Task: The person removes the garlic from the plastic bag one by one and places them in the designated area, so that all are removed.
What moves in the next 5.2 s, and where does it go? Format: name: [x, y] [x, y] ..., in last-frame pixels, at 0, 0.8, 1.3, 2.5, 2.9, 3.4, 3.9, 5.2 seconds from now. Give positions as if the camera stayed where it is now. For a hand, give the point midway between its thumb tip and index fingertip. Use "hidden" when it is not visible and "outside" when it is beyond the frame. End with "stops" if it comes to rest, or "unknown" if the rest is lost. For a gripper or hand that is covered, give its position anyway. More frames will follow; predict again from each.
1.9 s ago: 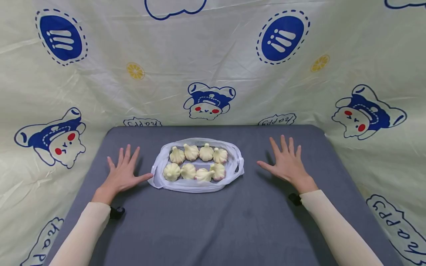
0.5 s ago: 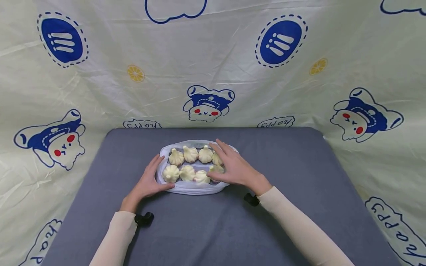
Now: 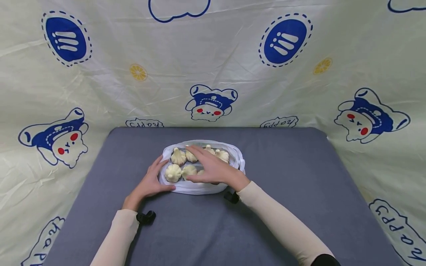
white garlic bulb: [173, 173] [173, 173] [173, 173] [172, 173] [170, 170] [171, 164] [189, 154] [242, 152]
right hand: [193, 161] [177, 167] [179, 170] [178, 171] [178, 168] [181, 163] [199, 154] [253, 152]

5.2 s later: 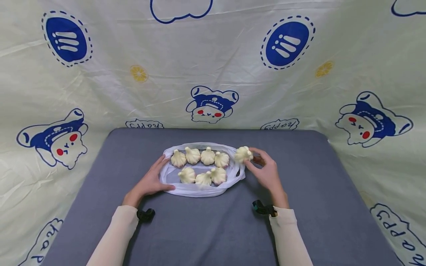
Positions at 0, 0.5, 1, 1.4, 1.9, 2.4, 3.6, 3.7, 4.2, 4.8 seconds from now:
white garlic bulb: [243, 154] [252, 157] [254, 160] stops
right hand: [253, 155] [261, 156] [264, 160] [263, 161] [263, 161] [263, 160] [250, 147] [244, 148] [212, 159] [190, 168]

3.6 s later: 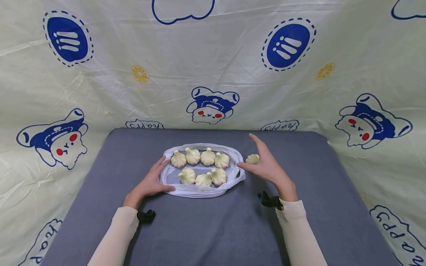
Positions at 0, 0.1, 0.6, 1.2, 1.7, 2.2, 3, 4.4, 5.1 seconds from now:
white garlic bulb: [187, 176] [187, 176] [187, 176] [187, 176] [187, 176] [187, 176] [186, 171] [226, 159] [263, 155]
right hand: [250, 148] [245, 149] [212, 160] [190, 169] [191, 173] [194, 175] [194, 170] [237, 158] [271, 154]

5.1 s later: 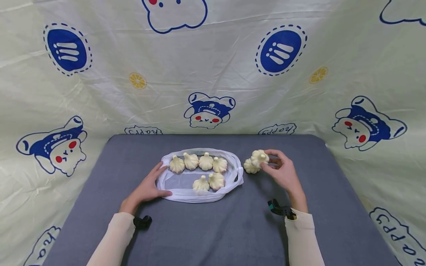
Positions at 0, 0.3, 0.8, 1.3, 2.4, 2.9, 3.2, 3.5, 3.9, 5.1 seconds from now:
white garlic bulb: [260, 158] [265, 159] [272, 162] [269, 165] stops
right hand: [268, 157] [274, 158] [280, 160] [279, 165] [277, 164] [279, 156] [273, 151] [259, 149] [237, 154] [206, 177]

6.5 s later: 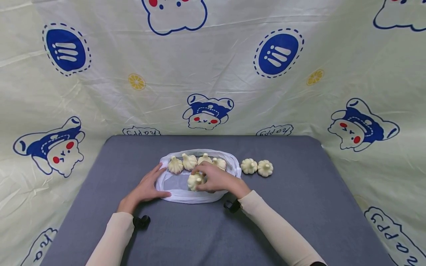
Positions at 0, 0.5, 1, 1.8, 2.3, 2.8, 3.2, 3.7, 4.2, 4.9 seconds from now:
white garlic bulb: [196, 181] [197, 178] [205, 169] [228, 157] [244, 153] [261, 152] [272, 153] [280, 157] [281, 164] [280, 167]
right hand: [202, 180] [203, 176] [213, 168] [237, 157] [253, 153] [270, 152] [281, 153] [287, 156] [289, 162] [287, 164]

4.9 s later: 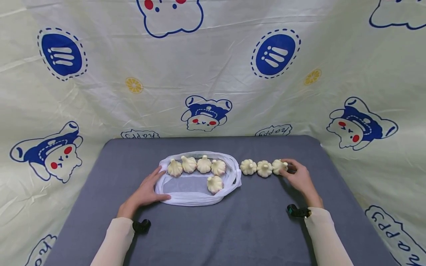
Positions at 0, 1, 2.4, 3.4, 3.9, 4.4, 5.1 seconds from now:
white garlic bulb: [214, 184] [214, 184] [214, 184] [214, 184] [215, 184] [217, 174] [232, 159]
right hand: [286, 164] [289, 162] [231, 168] [221, 181] [222, 182] [226, 173] [242, 160]

